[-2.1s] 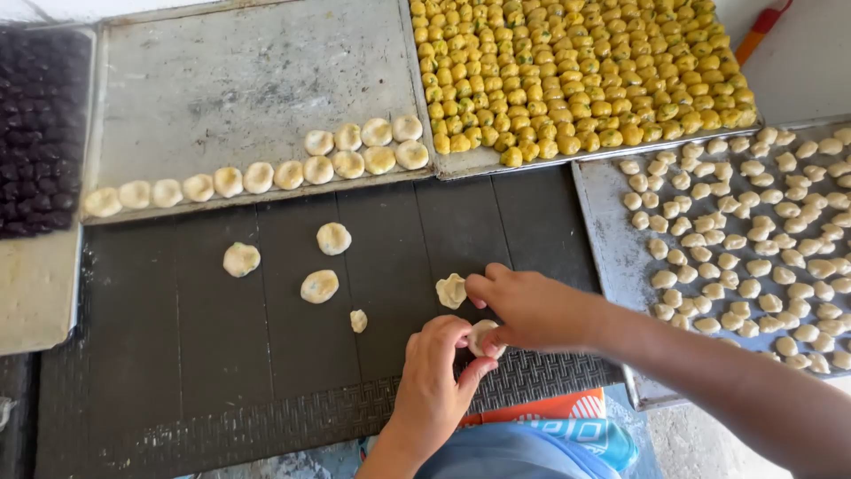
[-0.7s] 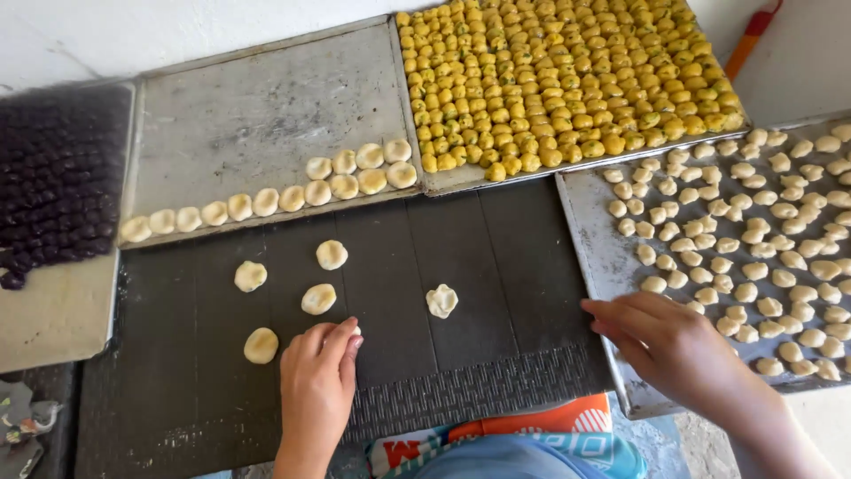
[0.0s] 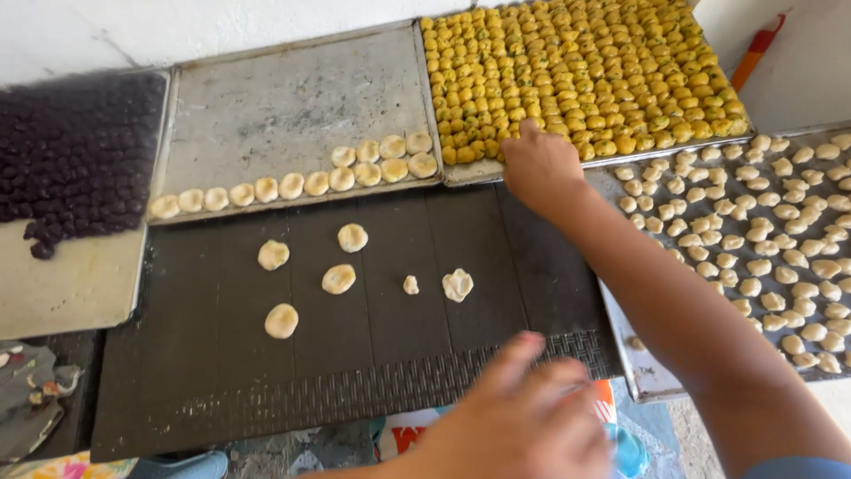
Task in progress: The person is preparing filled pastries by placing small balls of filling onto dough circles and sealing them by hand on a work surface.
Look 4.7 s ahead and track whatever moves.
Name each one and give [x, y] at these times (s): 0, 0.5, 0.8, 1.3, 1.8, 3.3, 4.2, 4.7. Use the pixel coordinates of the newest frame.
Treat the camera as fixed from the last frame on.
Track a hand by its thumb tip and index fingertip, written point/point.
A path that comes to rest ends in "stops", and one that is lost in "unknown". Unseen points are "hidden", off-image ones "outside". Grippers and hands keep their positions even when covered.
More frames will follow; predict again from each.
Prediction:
pastry dough round: [457, 285] [457, 285] [457, 285] [455, 283] [460, 292] [468, 323] [470, 329] [480, 328]
small pastry dough piece: [411, 285] [411, 285] [411, 285] [411, 285] [411, 285] [411, 285] [411, 285] [458, 259]
yellow filling ball: [518, 195] [521, 217] [530, 305] [505, 291] [464, 288] hidden hidden hidden
right hand: [521, 161]/[518, 165] [527, 224]/[507, 199] [520, 319]/[518, 304] [502, 306]/[498, 275] [477, 295]/[462, 276] [487, 326]/[473, 297] [471, 327]/[470, 300] [460, 268]/[446, 248]

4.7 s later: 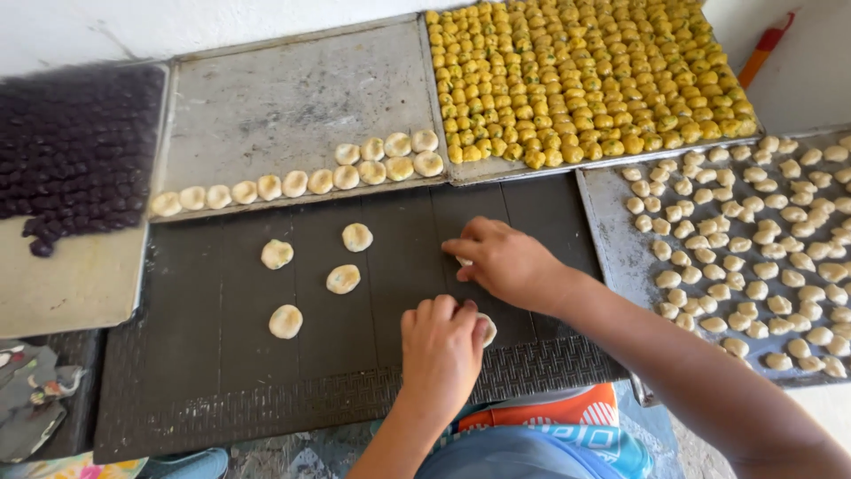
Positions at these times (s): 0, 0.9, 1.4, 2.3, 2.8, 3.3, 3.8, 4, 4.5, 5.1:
pastry dough round: [485, 329] [330, 249] stops
small pastry dough piece: [464, 261] [480, 292] [489, 311] [489, 314] [485, 321] [495, 326] [493, 320] [481, 321] [486, 315] [489, 319]
yellow filling ball: hidden hidden hidden [515, 248] [492, 323] [490, 330] hidden hidden hidden hidden
left hand: [482, 323]/[470, 311] [499, 365]/[480, 306] [495, 360]/[483, 312] [479, 316]/[477, 299] [475, 321]/[480, 322] [487, 334]/[486, 315] [493, 322]/[487, 311] [486, 336]/[490, 330] [484, 322]/[482, 300] [491, 341]/[471, 294]
right hand: [465, 269]/[451, 249] [494, 362]/[484, 312] [523, 158]/[546, 149] [518, 258]/[510, 233] [508, 327]/[489, 307] [502, 339]/[491, 311] [506, 326]/[482, 318] [506, 325]/[487, 306] [487, 319]/[491, 303] [487, 326]/[488, 296]

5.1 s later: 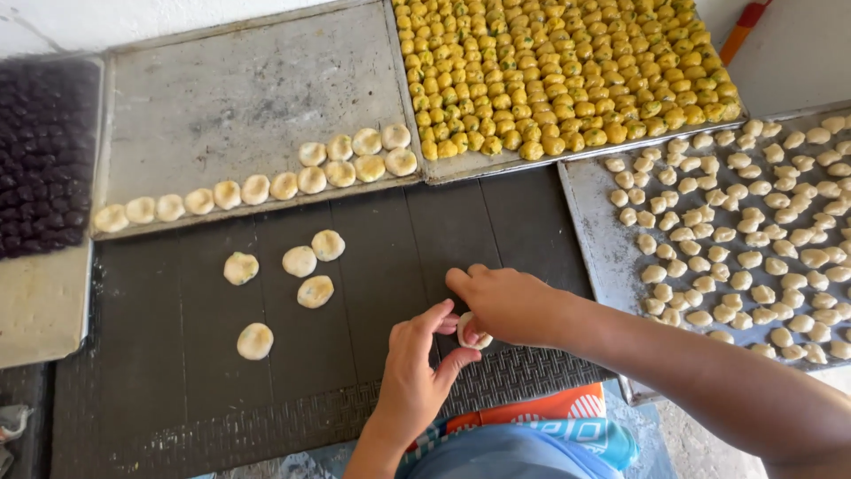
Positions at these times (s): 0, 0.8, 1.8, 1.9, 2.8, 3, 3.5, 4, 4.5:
small pastry dough piece: [472, 331] [466, 330] [269, 249] stops
pastry dough piece: hidden hidden [463, 315] [460, 320] [459, 315] [466, 317] [460, 318] [466, 330] [457, 336]
yellow filling ball: hidden hidden hidden hidden hidden [483, 311] [475, 321] [466, 331] hidden
left hand: [475, 356]/[452, 310] [456, 335]/[458, 318] [474, 365]/[454, 312] [472, 361]/[455, 310] [474, 357]/[466, 324] [457, 315]/[455, 305] [460, 331]/[456, 308] [460, 348]/[450, 309] [467, 356]/[457, 338]
right hand: [470, 340]/[471, 307] [625, 214]/[621, 205] [475, 373]/[458, 316] [475, 359]/[460, 308] [490, 205]/[472, 183] [484, 317]/[477, 291] [469, 320]/[461, 294] [477, 332]/[468, 319] [470, 345]/[456, 330]

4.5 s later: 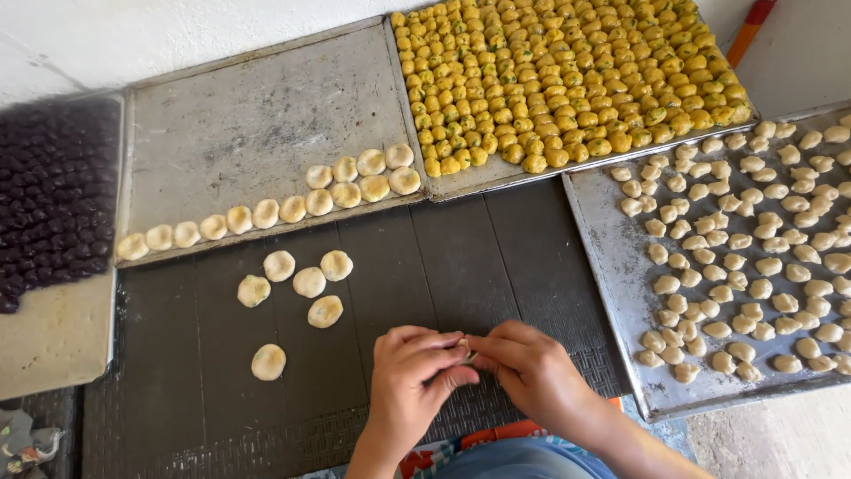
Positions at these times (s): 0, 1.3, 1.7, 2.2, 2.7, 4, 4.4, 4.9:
pastry dough piece: [467, 349] [475, 354] [480, 348] [479, 385] [282, 321] stops
pastry dough piece: hidden hidden hidden hidden hidden [531, 356] [528, 370] [508, 319]
left hand: [477, 370]/[466, 352] [453, 352]/[451, 334] [473, 349]/[465, 348] [482, 380]/[470, 367] [281, 324]/[260, 300] [531, 370]/[524, 348] [477, 355]/[480, 351] [424, 341]/[434, 328]
right hand: [480, 357]/[465, 342] [464, 353]/[466, 323] [509, 326]/[498, 312] [507, 369]/[484, 339] [688, 325]/[664, 303] [529, 365]/[523, 353] [528, 361]/[517, 356] [508, 327]/[502, 296]

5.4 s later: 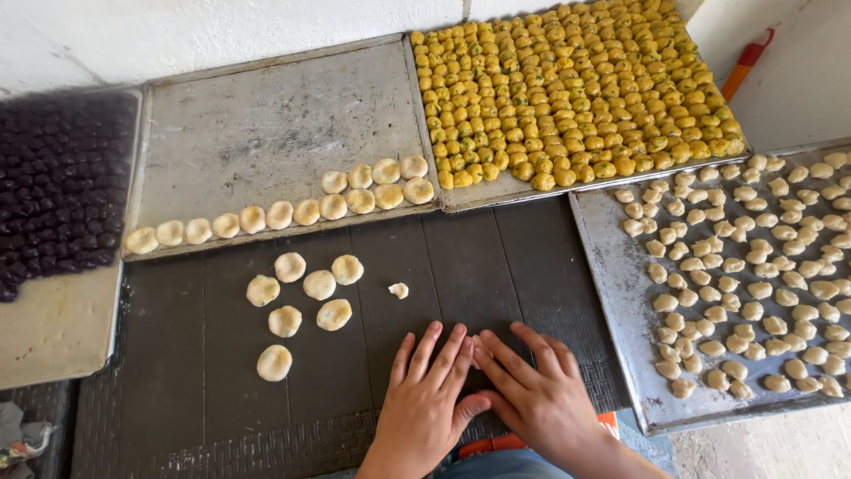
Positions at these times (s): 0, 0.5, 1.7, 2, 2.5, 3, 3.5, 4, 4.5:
pastry dough piece: [497, 339] [479, 350] [485, 356] [482, 362] [502, 354] [484, 365] [493, 363] [496, 360] [506, 375]
left hand: [490, 396]/[473, 339] [490, 402]/[478, 346] [471, 352]/[473, 352] [473, 364]/[472, 336] [501, 370]/[496, 355] [488, 380]/[489, 362] [491, 371]/[482, 345] [496, 374]/[481, 350] [493, 378]/[491, 378]
right hand: [482, 389]/[476, 348] [527, 199]/[551, 186] [498, 371]/[485, 346] [488, 363]/[485, 352] [506, 361]/[496, 348] [503, 357]/[483, 335] [487, 358]/[489, 341] [500, 369]/[495, 336] [401, 295]/[393, 290]

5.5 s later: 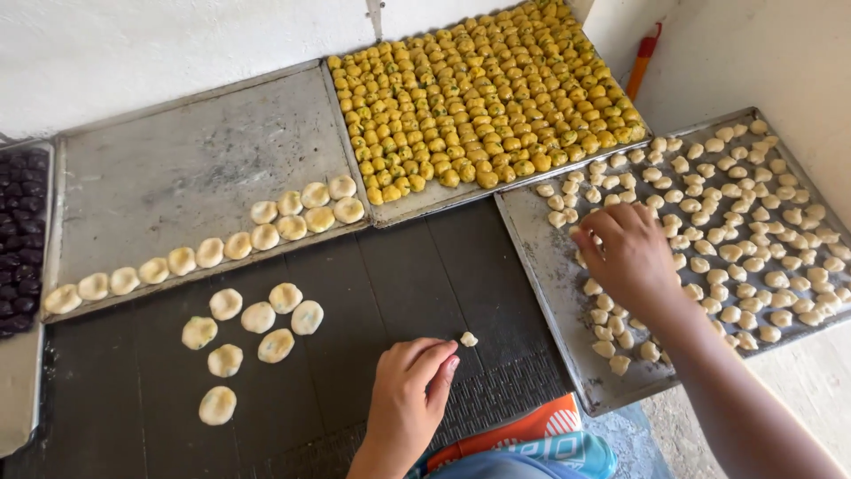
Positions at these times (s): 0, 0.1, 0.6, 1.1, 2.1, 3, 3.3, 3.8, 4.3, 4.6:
pastry dough piece: hidden hidden [461, 356] [545, 379] [502, 384] [422, 365] stops
small dough scrap: hidden hidden hidden hidden [418, 301] [388, 300] stops
yellow filling ball: hidden hidden hidden hidden hidden hidden hidden [485, 182] [480, 259] [418, 363]
left hand: [452, 360]/[454, 345] [445, 358]/[448, 344] [453, 372]/[451, 347] [554, 389]/[544, 378] [416, 314]/[429, 295] [440, 424]/[425, 364] [429, 420]/[417, 365] [433, 418]/[416, 363] [432, 402]/[421, 368] [414, 363]/[413, 363]
right hand: [575, 242]/[579, 236] [549, 278]/[546, 268] [464, 359]/[454, 335] [542, 392]/[528, 371] [497, 398]/[492, 374] [467, 241]/[461, 225] [477, 176]/[499, 171] [484, 198]/[483, 182] [486, 269]/[468, 255] [425, 376]/[422, 363]

